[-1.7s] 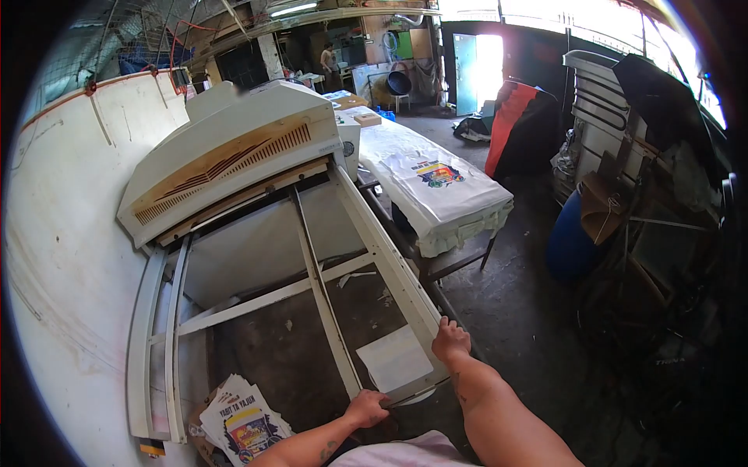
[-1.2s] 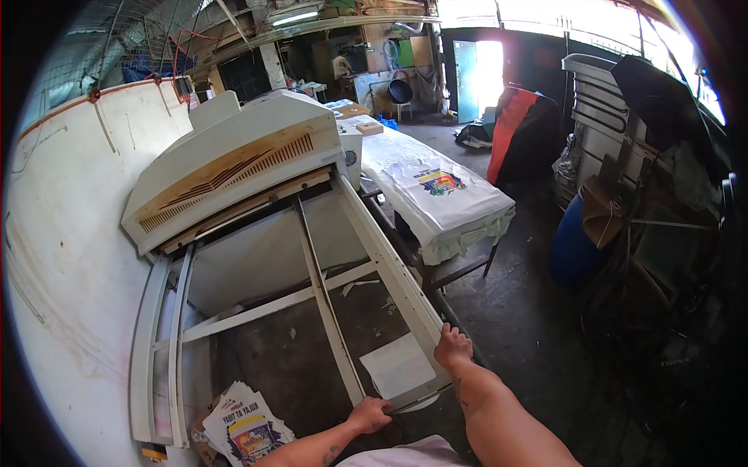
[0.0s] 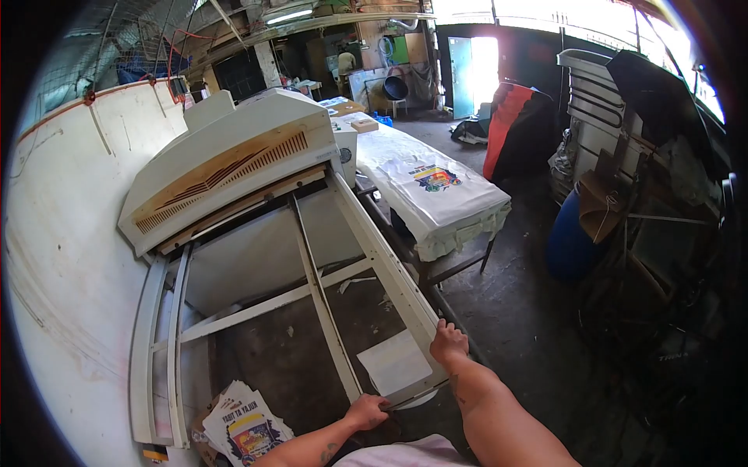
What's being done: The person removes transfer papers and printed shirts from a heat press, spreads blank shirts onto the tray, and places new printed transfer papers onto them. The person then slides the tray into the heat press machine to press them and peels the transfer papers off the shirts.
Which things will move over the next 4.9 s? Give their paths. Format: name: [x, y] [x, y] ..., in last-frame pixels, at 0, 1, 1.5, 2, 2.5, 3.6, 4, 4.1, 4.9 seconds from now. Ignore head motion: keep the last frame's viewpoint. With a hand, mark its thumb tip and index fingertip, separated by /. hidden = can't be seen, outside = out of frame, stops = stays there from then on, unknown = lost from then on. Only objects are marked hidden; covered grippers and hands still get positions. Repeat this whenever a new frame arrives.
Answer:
left hand: [385, 415]/[387, 402] [386, 415]/[386, 403] [386, 415]/[386, 404] [385, 416]/[386, 404] [385, 415]/[386, 404] [385, 415]/[386, 404] [385, 415]/[384, 401] [386, 416]/[384, 401] outside

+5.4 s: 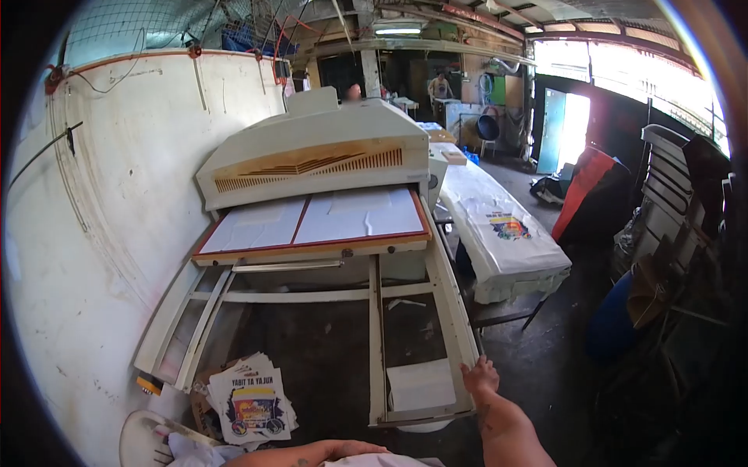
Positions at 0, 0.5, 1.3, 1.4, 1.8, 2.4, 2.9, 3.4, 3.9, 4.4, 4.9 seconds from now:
white transfer paper sheet: [259, 212] [259, 212] [259, 212] [259, 212] [259, 212] [259, 212] [219, 295] [257, 304] [267, 314] [347, 296] [355, 289]
white transfer paper sheet: [360, 200] [360, 200] [360, 200] [360, 200] [360, 200] [360, 200] [360, 200] [360, 200] [360, 200] [360, 248] [359, 297]
left hand: [385, 453]/[392, 458] [318, 451]/[329, 458] [250, 439]/[251, 437] [229, 426]/[230, 425] [155, 391]/[157, 396] [149, 384]/[152, 390] [149, 384]/[152, 391] [149, 384]/[155, 391] [148, 395]/[146, 394] [222, 344]/[222, 340] [309, 312]/[301, 320]
right hand: [463, 366]/[484, 360] [476, 356]/[484, 366] [309, 409]/[311, 406] [306, 401]/[308, 398] [243, 376]/[244, 374] [222, 327]/[240, 329] [232, 319]/[241, 320] [273, 330]/[277, 331] [298, 333]/[301, 333] [393, 317]/[396, 317] [403, 321]/[415, 318]

